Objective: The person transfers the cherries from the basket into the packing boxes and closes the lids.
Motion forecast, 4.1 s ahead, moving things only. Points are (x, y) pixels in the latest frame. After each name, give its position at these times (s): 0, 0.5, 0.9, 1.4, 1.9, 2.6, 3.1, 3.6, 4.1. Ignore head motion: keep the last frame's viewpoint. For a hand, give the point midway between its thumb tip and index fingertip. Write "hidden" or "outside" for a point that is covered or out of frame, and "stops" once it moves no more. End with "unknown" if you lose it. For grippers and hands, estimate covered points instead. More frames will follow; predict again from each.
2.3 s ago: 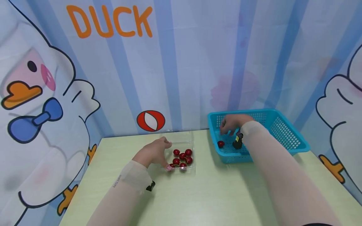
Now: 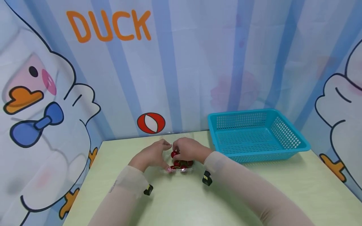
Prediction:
clear plastic clamshell box: (178, 161) (178, 161) (176, 158) (176, 158) (176, 156) (176, 153) stops
left hand: (173, 154) (165, 141) (158, 144) (160, 144) (161, 139) (160, 141) (159, 149) stops
right hand: (174, 153) (180, 140) (190, 137) (190, 139) (190, 137) (193, 133) (192, 139) (192, 144) (191, 144)

